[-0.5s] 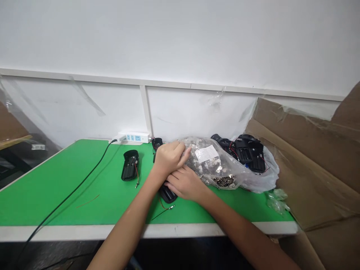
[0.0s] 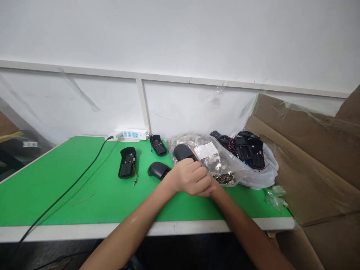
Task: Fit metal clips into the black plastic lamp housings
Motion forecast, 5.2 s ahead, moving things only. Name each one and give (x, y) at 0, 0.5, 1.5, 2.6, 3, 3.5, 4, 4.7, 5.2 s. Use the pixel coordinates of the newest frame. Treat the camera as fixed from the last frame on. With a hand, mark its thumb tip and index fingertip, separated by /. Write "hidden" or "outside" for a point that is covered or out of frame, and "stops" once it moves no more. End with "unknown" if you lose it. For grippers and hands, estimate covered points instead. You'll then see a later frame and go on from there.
black plastic lamp housing: (186, 154) (194, 151) (207, 151) (222, 141) (212, 146) (208, 147) (200, 140) (190, 135) hidden
left hand: (214, 187)/(201, 182) (213, 183)/(213, 171) (209, 192)/(210, 150) (184, 138)/(203, 147) (207, 148)/(219, 163) (208, 149)/(209, 159) (203, 148)/(205, 149) (196, 147)/(192, 139) unknown
right hand: (180, 163)/(179, 163) (189, 161)/(188, 144) (204, 148)/(204, 145) (221, 140)/(224, 147) (213, 146)/(216, 147) (212, 147)/(215, 147) (213, 142)/(215, 146) (213, 175)/(213, 178) (219, 177)/(216, 175)

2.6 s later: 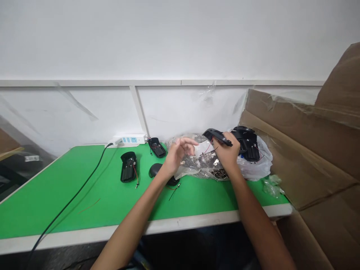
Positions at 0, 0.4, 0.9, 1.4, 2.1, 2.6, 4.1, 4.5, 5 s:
black plastic lamp housing: (217, 137) (208, 143) (204, 145) (196, 139) (186, 135) hidden (199, 142) stops
left hand: (178, 138)/(198, 145) (202, 145)/(215, 158) (203, 147)/(205, 156) (199, 146)/(201, 147) (192, 146)/(188, 139) unknown
right hand: (215, 137)/(219, 143) (209, 143)/(212, 144) (208, 144)/(211, 144) (208, 139)/(211, 143) (211, 171)/(211, 174) (217, 172)/(214, 170) (221, 170)/(217, 168) (222, 172)/(220, 167) (223, 169)/(219, 163)

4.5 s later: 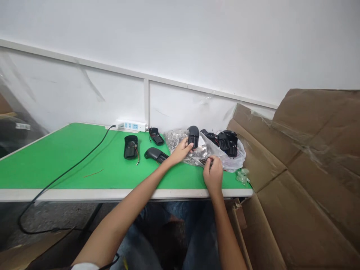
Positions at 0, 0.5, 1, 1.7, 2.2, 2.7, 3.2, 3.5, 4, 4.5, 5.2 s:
black plastic lamp housing: (193, 137) (193, 137) (194, 136) (193, 136) (193, 136) (193, 134) (187, 124) stops
small metal clip: hidden hidden hidden (207, 157) (207, 157) (206, 156) (197, 127) (195, 133) stops
left hand: (195, 143)/(194, 139) (195, 143)/(193, 139) (195, 143)/(193, 138) (194, 143)/(192, 138) (195, 143)/(193, 139) (193, 140)/(191, 138) (192, 131)/(188, 127) (193, 135)/(188, 128) stops
right hand: (209, 160)/(208, 157) (210, 157)/(208, 153) (206, 157)/(204, 157) (205, 156)/(203, 157) (205, 157)/(202, 157) (204, 156)/(202, 155) (196, 127)/(197, 128) (196, 133)/(197, 134) stops

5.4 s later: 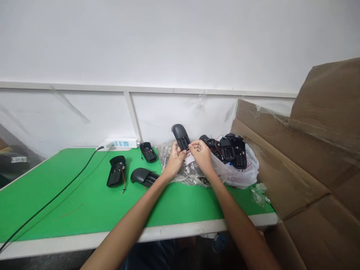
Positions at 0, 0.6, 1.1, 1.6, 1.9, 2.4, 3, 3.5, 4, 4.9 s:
right hand: (189, 145)/(191, 146) (188, 146)/(191, 147) (187, 147)/(189, 147) (187, 147)/(189, 148) (188, 147)/(190, 147) (189, 148)/(191, 148) (188, 148)/(190, 148) (188, 148)/(188, 147) (188, 148)/(188, 147) (186, 150)/(183, 152)

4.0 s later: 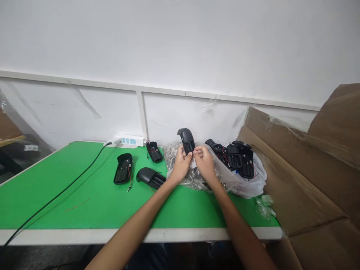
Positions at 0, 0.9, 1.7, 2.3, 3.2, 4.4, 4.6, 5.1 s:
left hand: (194, 152)/(188, 145) (191, 148)/(191, 145) (192, 149)/(192, 146) (189, 146)/(190, 147) (188, 146)/(187, 149) (190, 148)/(189, 147) (189, 147)/(187, 146) (187, 143)/(187, 142)
right hand: (195, 151)/(194, 150) (194, 153)/(190, 154) (192, 154)/(189, 156) (189, 157)/(188, 152) (190, 156)/(188, 152) (188, 157)/(186, 155) (189, 156)/(189, 152) (192, 153)/(203, 141)

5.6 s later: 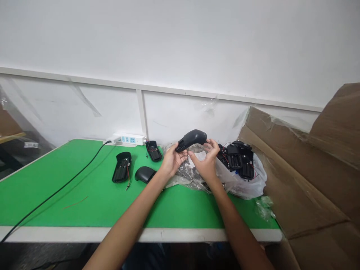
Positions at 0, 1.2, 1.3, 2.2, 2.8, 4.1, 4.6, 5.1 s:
black plastic lamp housing: (191, 140) (206, 152) (207, 152) (208, 150) stops
left hand: (180, 141)/(182, 145) (194, 148)/(198, 150) (193, 147)/(196, 148) (205, 167)/(206, 165) (204, 166)/(205, 166) (204, 165)/(208, 163) (200, 164)/(209, 161) (201, 163)/(208, 162)
right hand: (191, 152)/(209, 140) (198, 154)/(196, 150) unknown

